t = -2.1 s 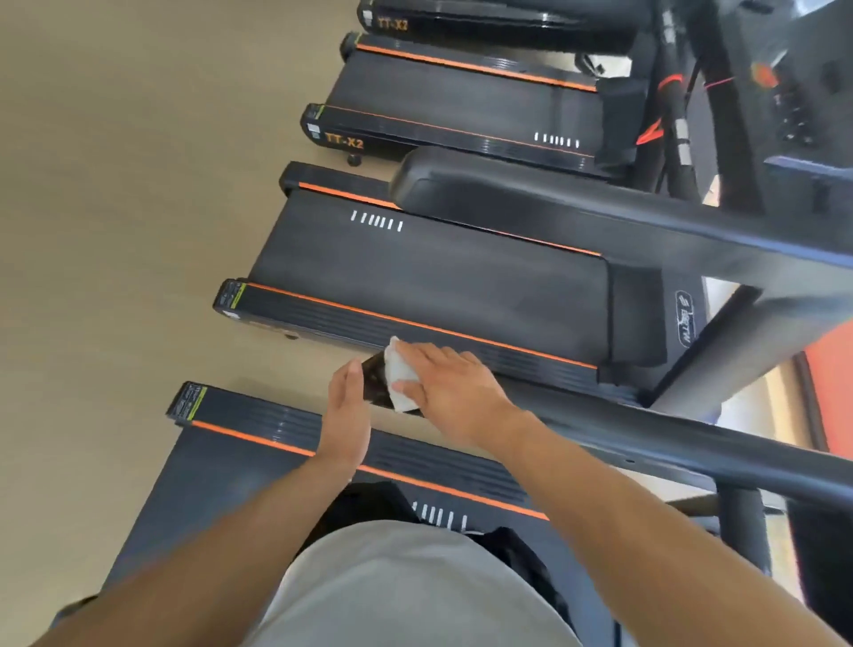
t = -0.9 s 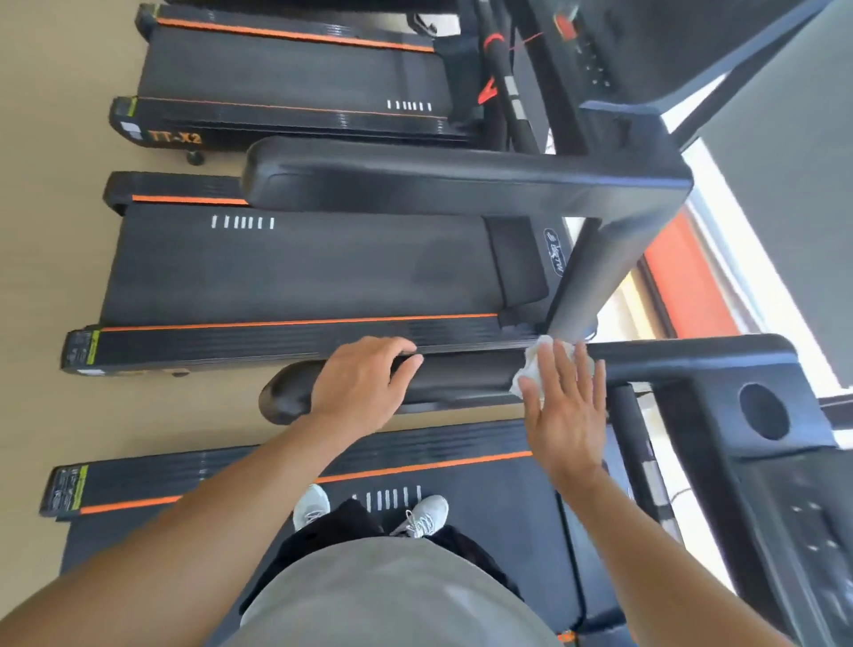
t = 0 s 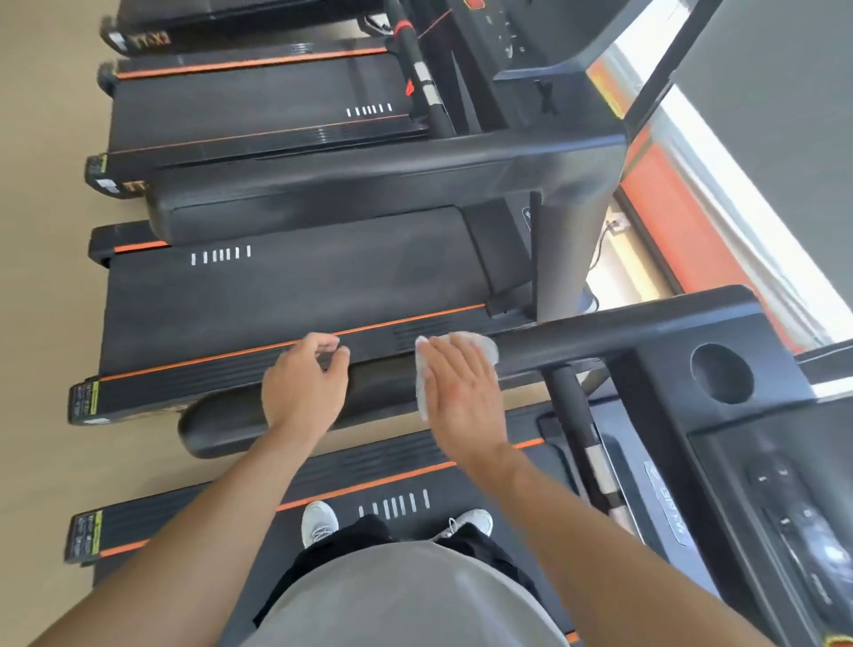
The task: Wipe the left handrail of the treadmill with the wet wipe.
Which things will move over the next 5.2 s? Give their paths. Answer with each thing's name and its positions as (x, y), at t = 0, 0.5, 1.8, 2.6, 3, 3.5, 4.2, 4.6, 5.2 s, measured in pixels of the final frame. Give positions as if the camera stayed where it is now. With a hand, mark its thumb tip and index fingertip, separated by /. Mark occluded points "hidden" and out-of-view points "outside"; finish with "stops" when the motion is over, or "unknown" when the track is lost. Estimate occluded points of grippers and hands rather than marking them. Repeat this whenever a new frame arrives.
white wet wipe: (450, 363) (605, 322) (608, 328) (669, 308) (663, 304) (671, 312) (662, 359) (680, 352) (704, 379)
left hand: (336, 345)/(336, 344) (501, 334)/(509, 329) (589, 306)/(571, 318) (580, 303)/(575, 296) (589, 306)/(561, 315) (628, 300)/(611, 301) (628, 298)/(606, 319) (630, 297)/(613, 307) (634, 304)/(615, 301)
right hand: (439, 365)/(431, 348) (592, 322)/(587, 314) (634, 281)/(602, 308) (656, 310)/(646, 304) (656, 300)/(641, 302) (652, 321)/(650, 301) (636, 386)/(668, 352) (661, 352)/(677, 372) (687, 398)/(711, 382)

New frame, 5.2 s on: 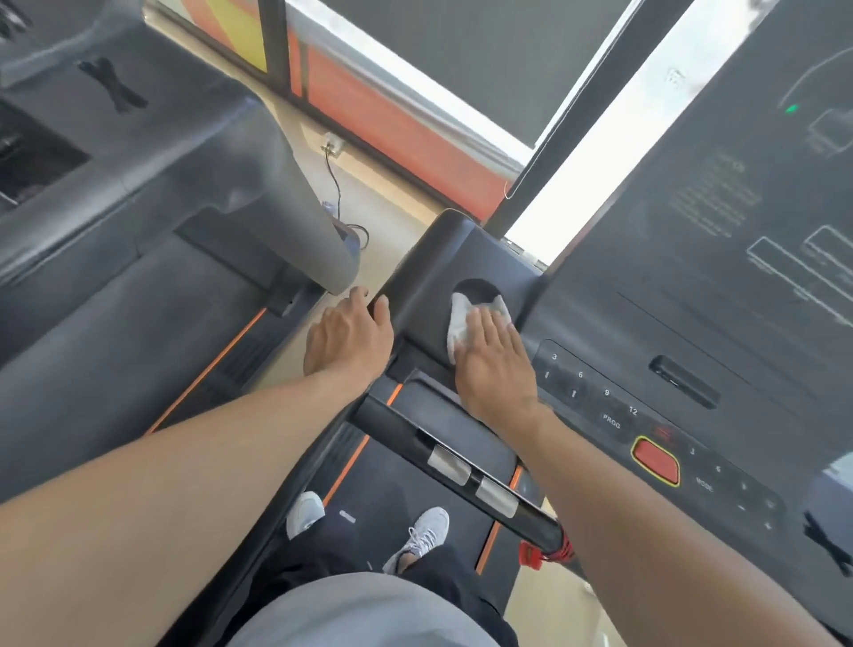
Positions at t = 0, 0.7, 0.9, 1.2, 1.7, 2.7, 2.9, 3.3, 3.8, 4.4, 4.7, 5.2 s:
white wet wipe: (472, 320) (476, 277) (465, 267) (478, 279) (492, 290) (458, 326) (471, 311) (508, 247) (508, 255) (469, 325) (421, 366) (414, 437)
left hand: (379, 296)/(363, 293) (375, 292)/(359, 302) (377, 293)/(361, 310) (379, 294)/(361, 314) (379, 292)/(361, 315) (380, 290)/(361, 315) (381, 290)/(363, 316) (379, 290)/(364, 314) (382, 290)/(367, 323) (383, 287)/(366, 316) (373, 285)/(367, 312) (372, 454)/(376, 432)
right hand: (471, 348)/(478, 316) (494, 262)/(483, 301) (470, 279)/(454, 261) (492, 286)/(478, 280) (515, 293)/(514, 294) (440, 364)/(455, 320) (455, 324)/(485, 288) (544, 283)/(518, 245) (468, 261)/(505, 255) (457, 366)/(464, 327) (426, 404)/(404, 368) (413, 440)/(413, 414)

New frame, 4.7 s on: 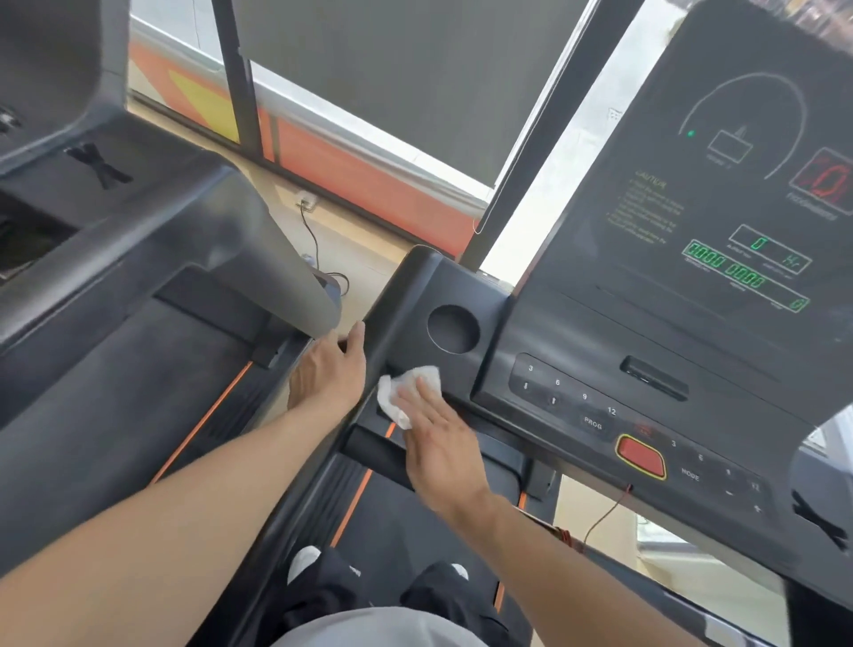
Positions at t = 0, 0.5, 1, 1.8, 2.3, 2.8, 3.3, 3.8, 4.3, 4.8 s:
white wet wipe: (405, 394) (405, 464) (472, 502) (498, 523) (480, 509) (398, 469) (374, 447) (381, 451) (484, 500) (560, 563)
left hand: (352, 322)/(349, 348) (364, 482)/(366, 461) (441, 609)/(436, 591) outside/(502, 632) (487, 603)/(486, 587) (400, 551)/(402, 539) (366, 513)/(378, 496) (367, 486)/(389, 498) (456, 531)/(466, 527) (561, 567)/(544, 557)
right hand: (413, 430)/(389, 397) (404, 466)/(403, 442) (474, 512)/(478, 494) (492, 538)/(502, 541) (507, 541)/(496, 490) (370, 476)/(402, 485) (356, 466)/(372, 430) (374, 489)/(392, 491) (483, 542)/(479, 519) (559, 591)/(541, 578)

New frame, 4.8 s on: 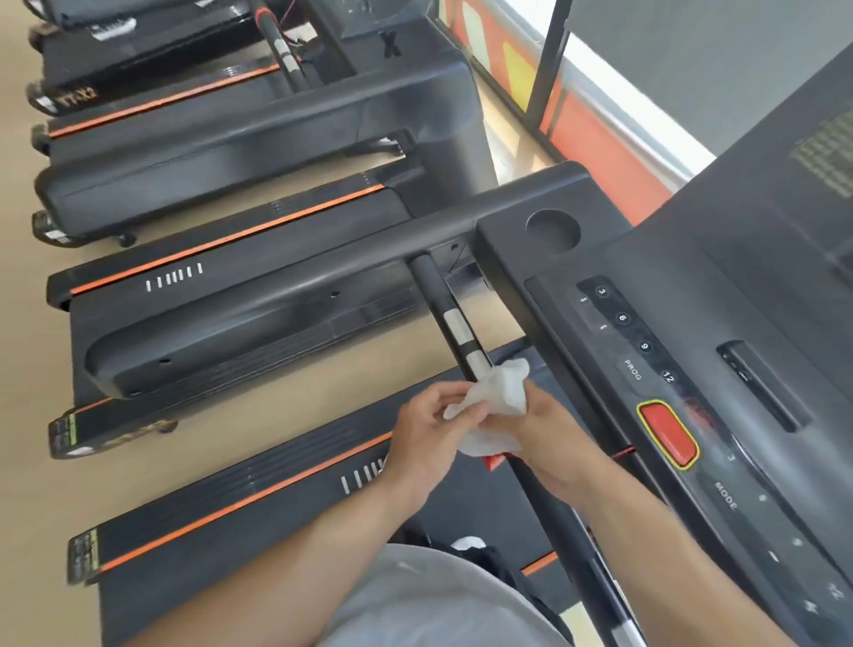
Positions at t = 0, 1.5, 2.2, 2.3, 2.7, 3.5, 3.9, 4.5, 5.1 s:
white wet wipe: (492, 406) (456, 382) (456, 329) (457, 331) (438, 324) (464, 382) (491, 433) (443, 343) (450, 347)
left hand: (488, 403)/(483, 393) (429, 376)/(422, 361) (440, 336)/(449, 328) (447, 337)/(455, 329) (444, 367)/(446, 334) (431, 412)/(438, 398) (458, 456)/(463, 444) (432, 421)/(438, 413) (427, 366)/(435, 360)
right hand: (475, 419)/(470, 405) (455, 378)/(477, 375) (450, 305)/(452, 325) (459, 308)/(469, 315) (428, 320)/(442, 318) (452, 377)/(448, 370) (480, 416)/(475, 418) (416, 323)/(426, 337) (445, 337)/(454, 326)

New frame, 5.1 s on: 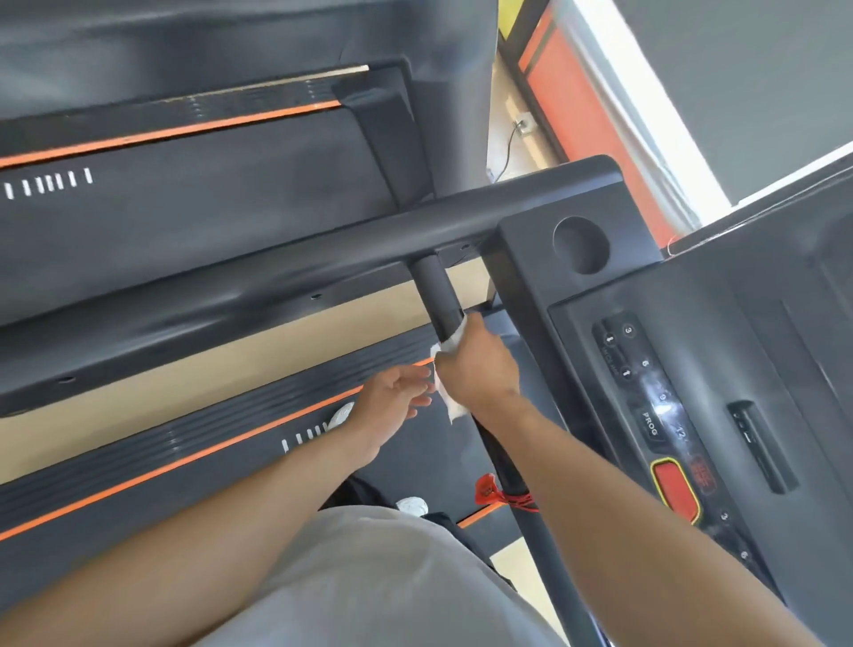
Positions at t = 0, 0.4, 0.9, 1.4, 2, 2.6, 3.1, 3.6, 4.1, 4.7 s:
white wet wipe: (450, 367) (436, 353) (476, 446) (584, 555) outside (594, 644) outside outside (574, 621) (597, 638)
left hand: (420, 384)/(430, 378) (381, 388)/(390, 383) (419, 440)/(426, 432) (482, 575)/(492, 563) (589, 630)/(587, 629) (579, 577)/(617, 583) (582, 589)/(575, 570) (588, 548)/(564, 542) stops
right hand: (445, 355)/(457, 343) (438, 327)/(440, 321) (489, 418)/(483, 423) (598, 528)/(590, 551) (640, 637)/(630, 635) outside outside outside (562, 617)/(572, 635) (595, 618)/(621, 626)

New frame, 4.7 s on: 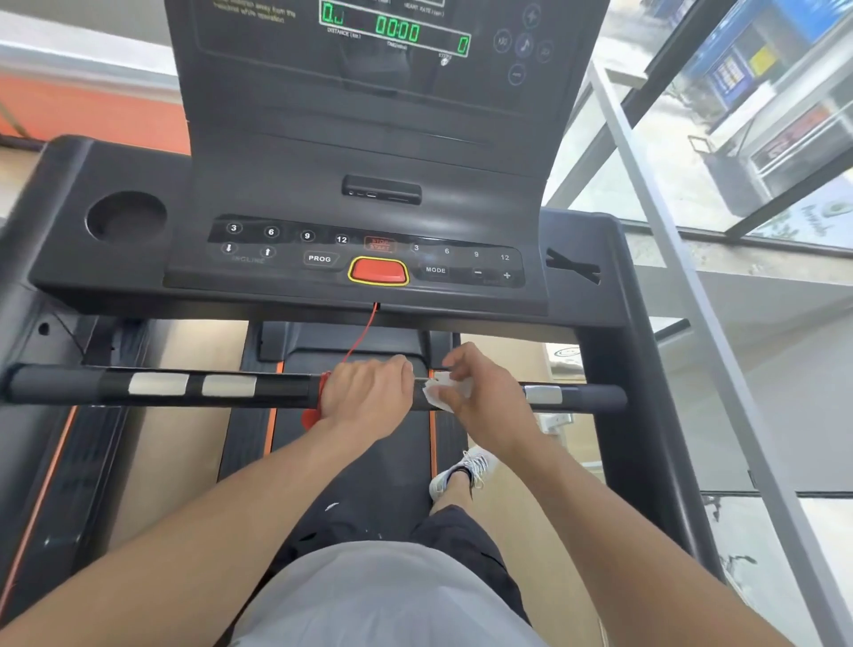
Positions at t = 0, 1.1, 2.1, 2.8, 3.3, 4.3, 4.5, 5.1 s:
white wet wipe: (445, 390) (470, 394) (442, 399) (442, 399) (607, 257) (591, 284) (596, 247) (590, 270)
left hand: (397, 362)/(391, 377) (399, 356)/(387, 372) (399, 343)/(390, 370) (406, 339)/(395, 366) (433, 367)/(439, 333) (499, 355)/(522, 301) (543, 332)/(562, 270) (594, 323)/(576, 231)
right hand: (431, 384)/(446, 367) (477, 405)/(481, 383) (461, 398)/(451, 386) (447, 418)/(444, 385) (601, 255)/(598, 236) (577, 282)/(580, 260) (576, 254)/(585, 229) (583, 296)/(578, 265)

